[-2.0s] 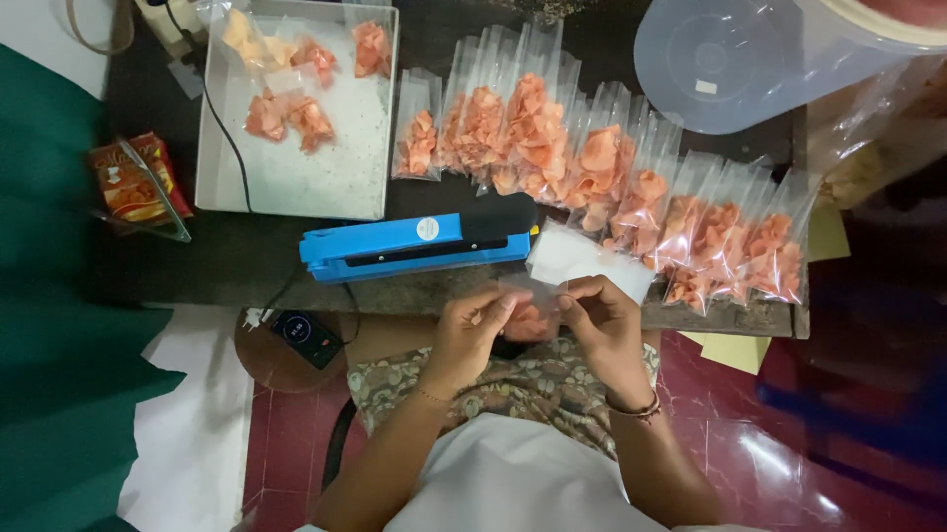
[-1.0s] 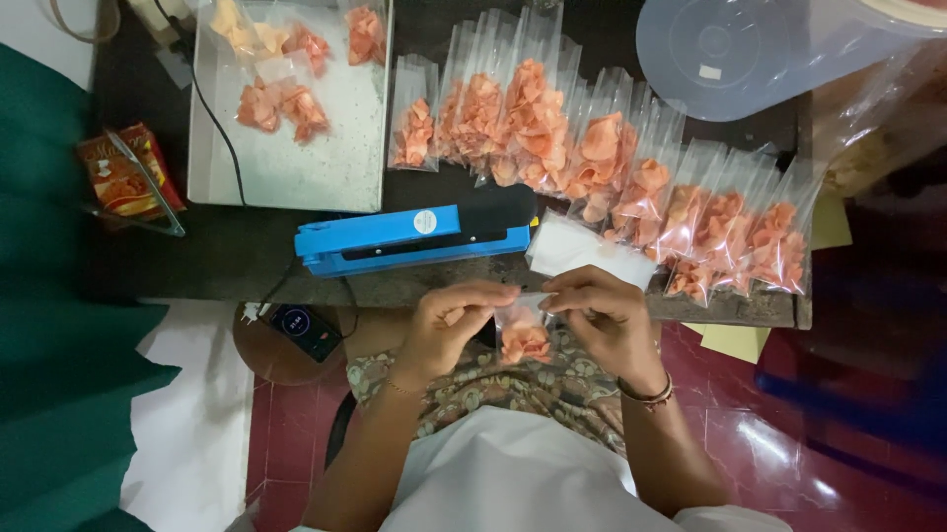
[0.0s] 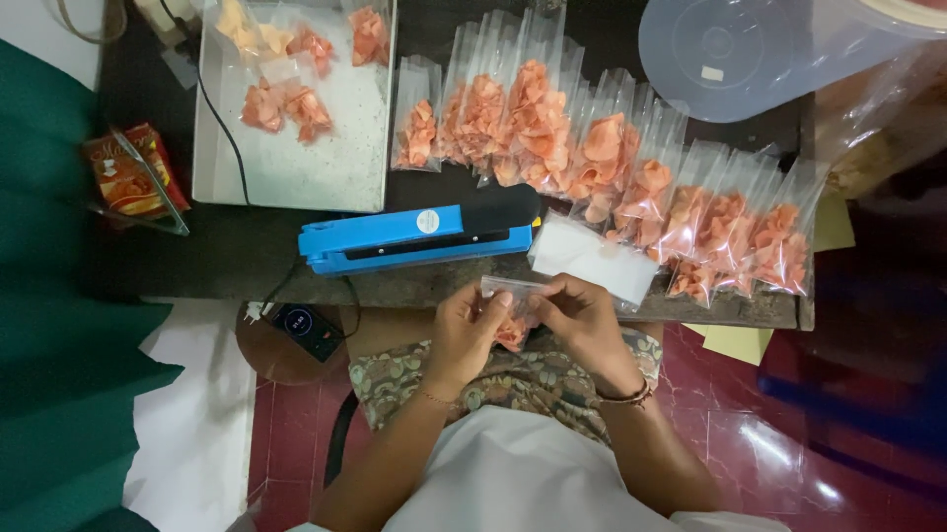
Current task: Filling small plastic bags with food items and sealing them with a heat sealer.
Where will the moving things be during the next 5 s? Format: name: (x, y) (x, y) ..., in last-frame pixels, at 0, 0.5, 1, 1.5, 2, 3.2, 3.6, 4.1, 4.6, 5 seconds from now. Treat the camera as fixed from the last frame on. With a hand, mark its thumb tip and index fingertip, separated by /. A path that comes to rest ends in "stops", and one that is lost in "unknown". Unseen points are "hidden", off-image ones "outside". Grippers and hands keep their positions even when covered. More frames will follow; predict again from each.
small clear bag of orange crackers: (511, 315) (504, 311) (496, 314) (495, 309) (491, 309) (481, 294) (476, 293) (457, 276) stops
left hand: (508, 292)/(505, 308) (498, 286)/(498, 300) (491, 285)/(494, 302) (483, 289)/(488, 290) (481, 283)/(484, 300) (475, 274)/(478, 298) (463, 266)/(472, 295) (446, 254)/(452, 275) (451, 245)/(458, 263) (454, 245)/(464, 272)
right hand: (529, 298)/(529, 304) (525, 285)/(516, 289) (515, 286)/(514, 283) (504, 291)/(497, 291) (501, 287)/(501, 288) (496, 273)/(494, 284) (490, 266)/(482, 276) (513, 283)/(506, 270) (517, 284)/(521, 259) (537, 253)/(520, 203)

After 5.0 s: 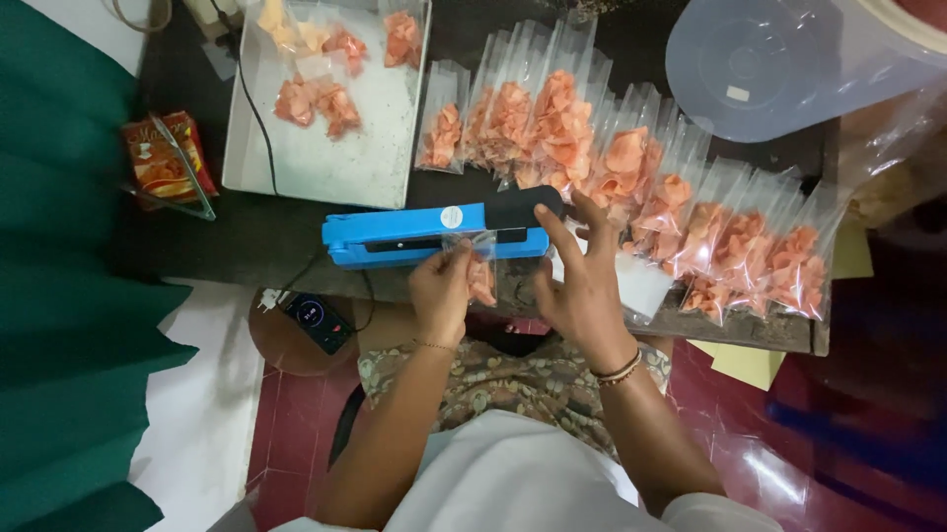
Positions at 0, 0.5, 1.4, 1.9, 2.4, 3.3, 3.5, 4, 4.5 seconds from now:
left hand: (470, 245)/(479, 273) (467, 241)/(472, 272) (469, 252)/(470, 273) (485, 285)/(476, 296) (485, 285)/(477, 286) (485, 287)/(474, 287) (485, 291)/(473, 290) (487, 294)/(474, 289) (484, 286)/(469, 278)
right hand: (552, 258)/(539, 206) (556, 262)/(543, 212) (550, 270)/(543, 223) (547, 272)/(543, 224) (546, 270)/(544, 222) (554, 265)/(543, 229) (554, 264)/(544, 226) (553, 273)/(545, 221) (580, 262)/(612, 208)

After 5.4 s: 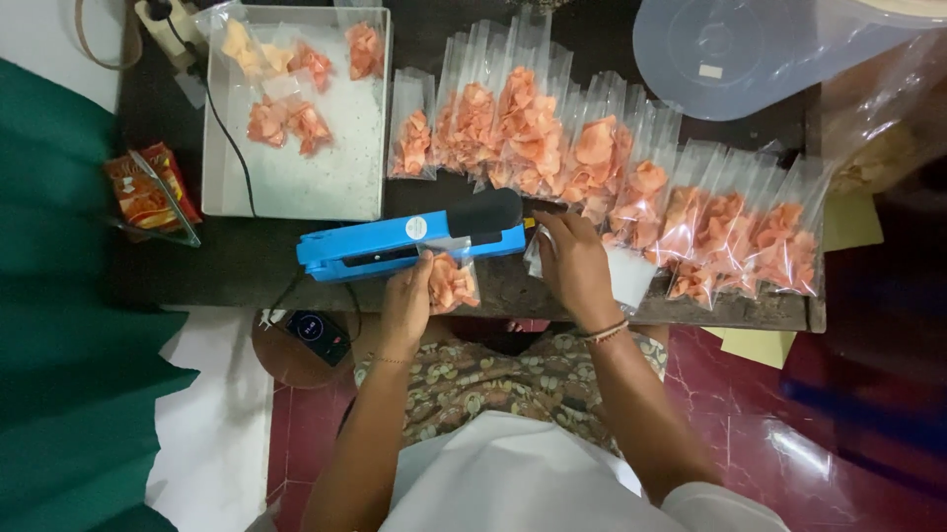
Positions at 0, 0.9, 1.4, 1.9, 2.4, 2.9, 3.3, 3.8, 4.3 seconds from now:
small clear bag of orange crackers: (450, 278) (447, 276) (446, 277) (449, 277) (444, 280) (487, 305) (500, 317) (510, 325) (520, 315)
left hand: (427, 252)/(440, 284) (428, 250)/(438, 292) (429, 246)/(445, 290) (430, 244)/(444, 294) (422, 239)/(441, 276) (478, 296)/(483, 310) (491, 300)/(491, 325) (501, 315)/(502, 327) (452, 279)/(412, 222)
right hand: (544, 236)/(536, 217) (537, 231)/(531, 218) (540, 241)/(535, 220) (541, 253)/(536, 229) (534, 259)/(528, 245) (512, 278)/(496, 273) (509, 295)/(506, 293) (518, 307)/(518, 308) (527, 299)/(528, 302)

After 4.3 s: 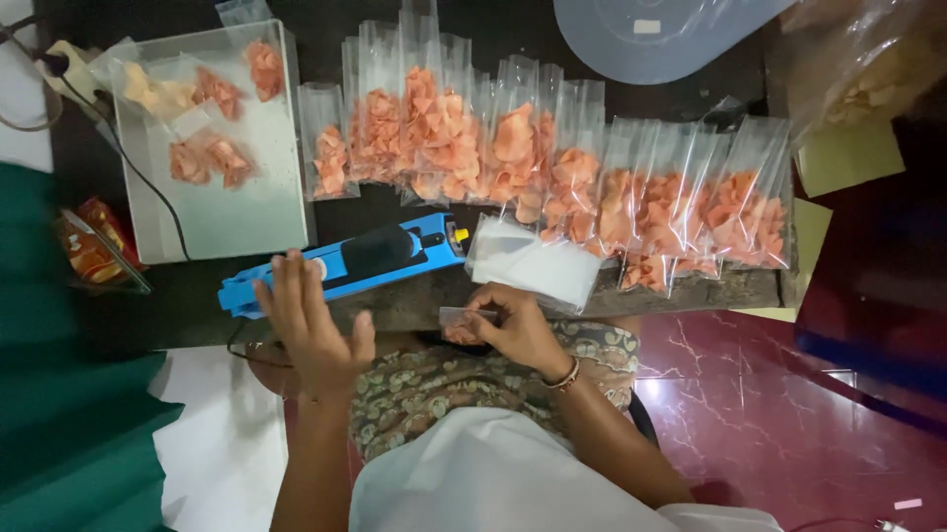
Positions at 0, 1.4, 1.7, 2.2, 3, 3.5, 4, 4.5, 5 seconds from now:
blue heat sealer: (342, 265) (352, 263) (346, 262) (338, 267) (399, 256) (372, 259) (306, 262) stops
small clear bag of orange crackers: (465, 327) (466, 327) (461, 333) (463, 350) (317, 39) (214, 79) stops
small clear bag of orange crackers: hidden hidden hidden hidden hidden (375, 75) (375, 75) (375, 75) (405, 69)
small clear bag of orange crackers: hidden hidden hidden hidden hidden outside outside outside (145, 186)
left hand: (365, 312)/(315, 258) (378, 298)/(352, 252) (374, 297)/(351, 252) (372, 315)/(345, 261) (435, 303)/(406, 247) (406, 299)/(376, 250) (342, 298)/(297, 250) (334, 301)/(296, 252) (340, 361)/(317, 312)
right hand: (468, 311)/(470, 313) (470, 310)/(472, 309) (465, 314)/(469, 311) (484, 335)/(489, 337) (336, 10)/outside outside (459, 116)/(471, 96) (403, 86)/(446, 21) (434, 79)/(457, 40)

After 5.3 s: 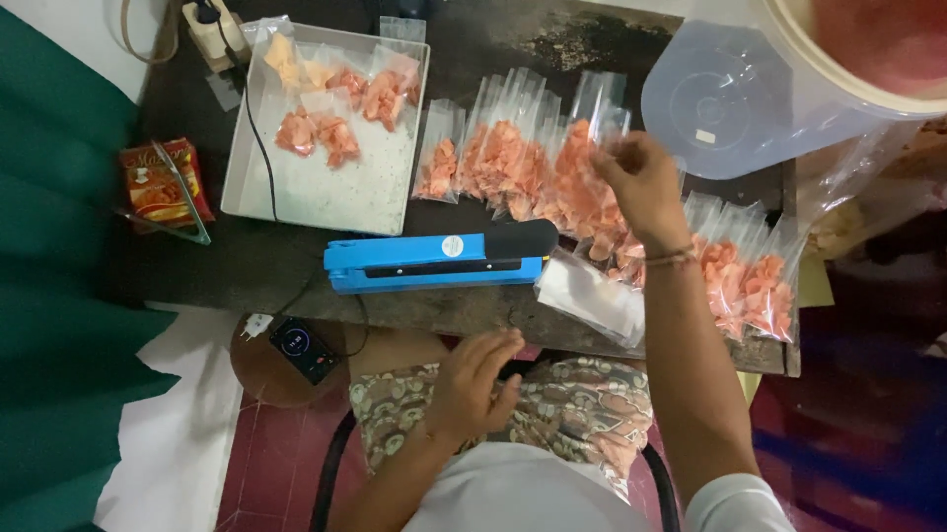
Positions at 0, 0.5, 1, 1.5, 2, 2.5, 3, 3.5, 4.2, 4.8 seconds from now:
small clear bag of orange crackers: (584, 145) (571, 314) (566, 315) (597, 313) (614, 324) (539, 332) (515, 356) (536, 369) (504, 347) (505, 340)
small clear bag of orange crackers: (577, 171) (567, 294) (532, 301) (528, 309) (560, 288) (543, 285) stops
left hand: (517, 376)/(521, 343) (548, 349)/(537, 303) (540, 327)/(515, 281) (527, 337)/(509, 289) (558, 322)/(563, 283) (545, 320)/(546, 306) (515, 324)/(511, 315) (494, 325)/(508, 316) (505, 326)/(506, 339) (504, 325)/(501, 313)
right hand: (594, 155)/(602, 159) (579, 318)/(584, 300) (579, 307)/(584, 291) (616, 303)/(628, 276) (631, 310)/(647, 284) (544, 332)/(553, 303) (543, 323)/(544, 319) (552, 323)/(550, 323) (539, 323)/(525, 318) (520, 322)/(518, 321)

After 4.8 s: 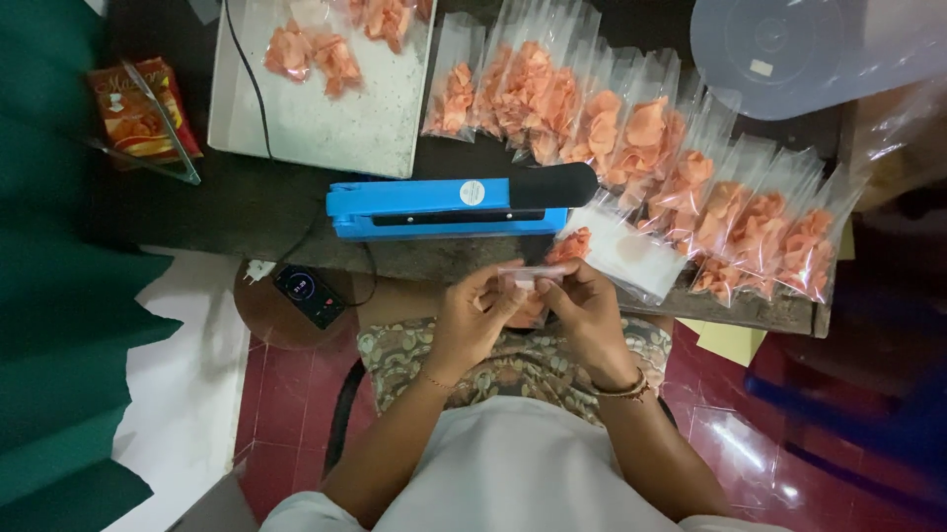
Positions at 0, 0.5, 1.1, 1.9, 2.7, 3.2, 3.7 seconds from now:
small clear bag of orange crackers: (527, 300) (516, 295) (516, 277) (502, 252) stops
left hand: (527, 285)/(523, 270) (511, 271)/(513, 282) (506, 253)/(511, 266) (498, 231)/(495, 252) (500, 217)/(501, 230) (490, 210)/(498, 233) (491, 215)/(511, 221)
right hand: (542, 280)/(539, 279) (528, 274)/(530, 270) (521, 255)/(529, 256) (545, 248)/(550, 227) (580, 234)/(571, 182) (574, 239)/(569, 188) (569, 232)/(566, 189)

